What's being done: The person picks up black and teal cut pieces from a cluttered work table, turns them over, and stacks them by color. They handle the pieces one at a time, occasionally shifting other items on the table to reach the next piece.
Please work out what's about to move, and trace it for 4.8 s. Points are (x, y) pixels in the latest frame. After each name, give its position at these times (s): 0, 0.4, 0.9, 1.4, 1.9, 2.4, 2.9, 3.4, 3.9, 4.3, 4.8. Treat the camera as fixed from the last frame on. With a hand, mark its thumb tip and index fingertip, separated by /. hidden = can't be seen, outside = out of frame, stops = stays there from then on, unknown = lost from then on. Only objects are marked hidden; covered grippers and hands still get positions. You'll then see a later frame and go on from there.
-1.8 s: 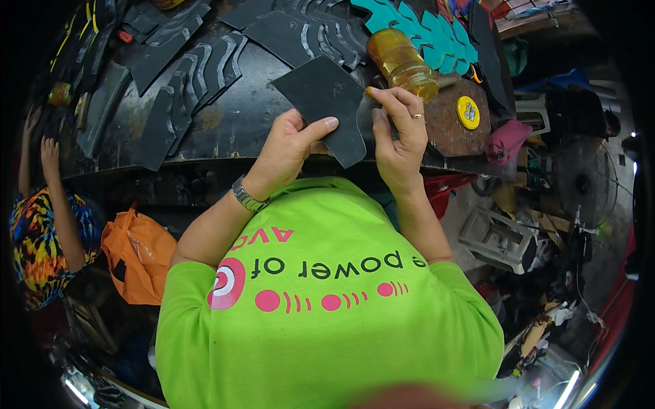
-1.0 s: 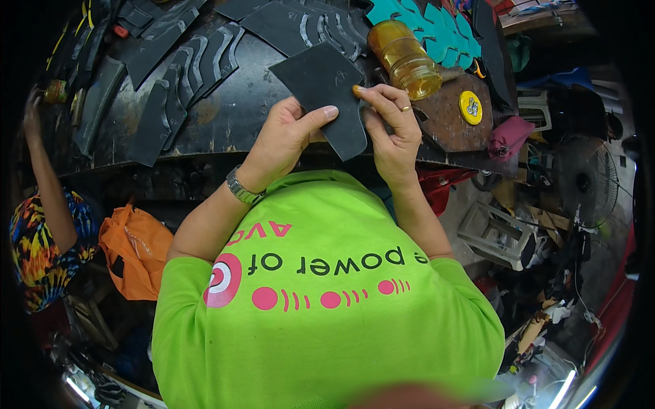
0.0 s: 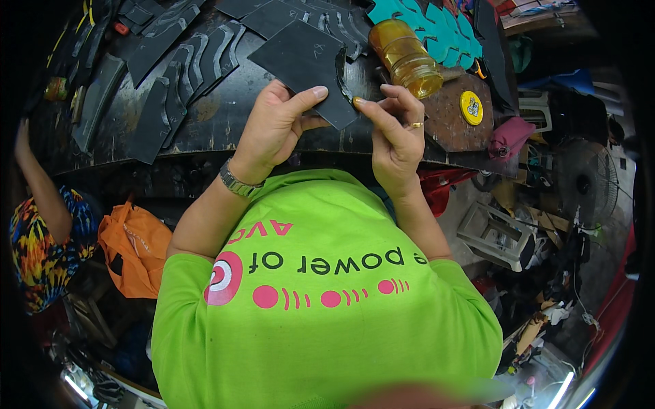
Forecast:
black cut piece with curved edge: (304, 65) (301, 65) (247, 25) (261, 23) (266, 25) stops
left hand: (318, 86)/(323, 73) (316, 85)/(319, 73) (255, 41)/(247, 39) (266, 35)/(222, 11) (296, 93)/(302, 71) (314, 118)/(319, 104) (317, 119)/(318, 106) (299, 120)/(301, 104) (307, 129)/(309, 116) stops
right hand: (373, 121)/(358, 103) (365, 128)/(340, 120) (368, 116)/(365, 90) (347, 115)/(351, 82) (344, 117)/(355, 81) (343, 117)/(354, 82) (341, 120)/(353, 84) (448, 40)/(479, 11) outside outside outside

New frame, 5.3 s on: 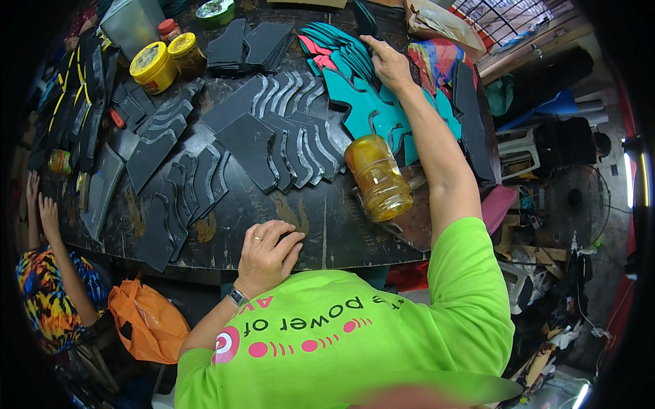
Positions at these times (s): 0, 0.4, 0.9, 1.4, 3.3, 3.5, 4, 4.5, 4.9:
stack of teal pieces with black backs: (365, 20) (374, 21) (370, 22) (351, 24) (356, 24) (358, 23) (373, 26) (347, 96) (284, 220)
left hand: (297, 247)/(298, 236) (297, 246)/(299, 237) (297, 246)/(299, 237) (297, 246)/(299, 237) (298, 246)/(300, 236) (298, 246)/(300, 237) (300, 247)/(301, 237) (298, 242)/(283, 196) (267, 221)/(254, 181)
right hand: (370, 53)/(362, 35) (363, 59)/(367, 37) (364, 59)/(363, 38) (368, 56)/(351, 31) (361, 59)/(357, 24) (365, 55)/(358, 21) (383, 46)/(389, 15) (386, 126)/(391, 60) (317, 240)/(311, 179)

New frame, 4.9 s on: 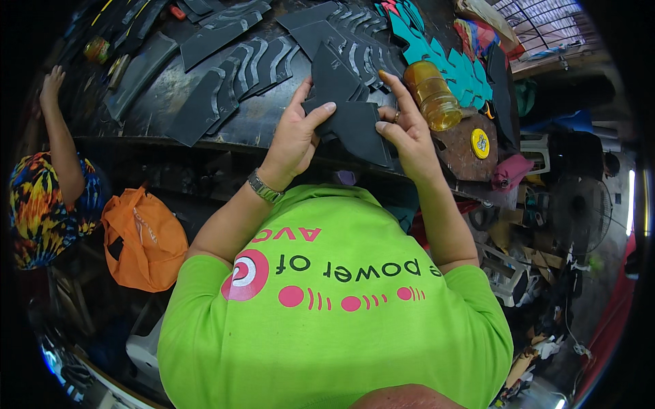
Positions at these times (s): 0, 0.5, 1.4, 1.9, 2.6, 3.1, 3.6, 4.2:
stack of teal pieces with black backs: (346, 107) (344, 107) (356, 133) (369, 129) (372, 130) stops
single teal cut piece: hidden hidden (359, 130) (372, 126) (375, 126) (373, 124) (376, 127) (378, 120)
left hand: (331, 104)/(318, 77) (336, 116)/(317, 86) (360, 151)/(359, 134) (365, 142)/(373, 103) (369, 141)/(382, 109) (382, 112)/(384, 100) (388, 108)/(395, 102) (386, 89)/(394, 91)
right hand: (378, 126)/(383, 72) (362, 150)/(396, 93) (409, 133)/(449, 98) (467, 149)/(465, 130) (436, 157)/(436, 129) (437, 129)/(443, 102) (417, 123)/(417, 92) (405, 139)/(401, 109)

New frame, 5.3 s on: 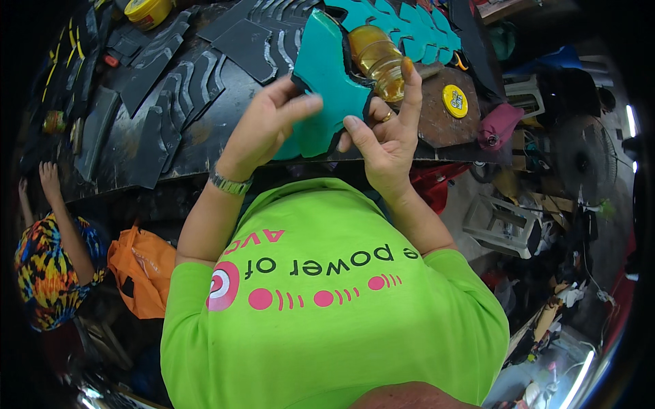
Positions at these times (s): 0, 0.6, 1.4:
single teal cut piece: (329, 84) (316, 89) (321, 85)
right hand: (348, 126)/(404, 67) (401, 132)/(404, 86) (373, 117)/(371, 72)

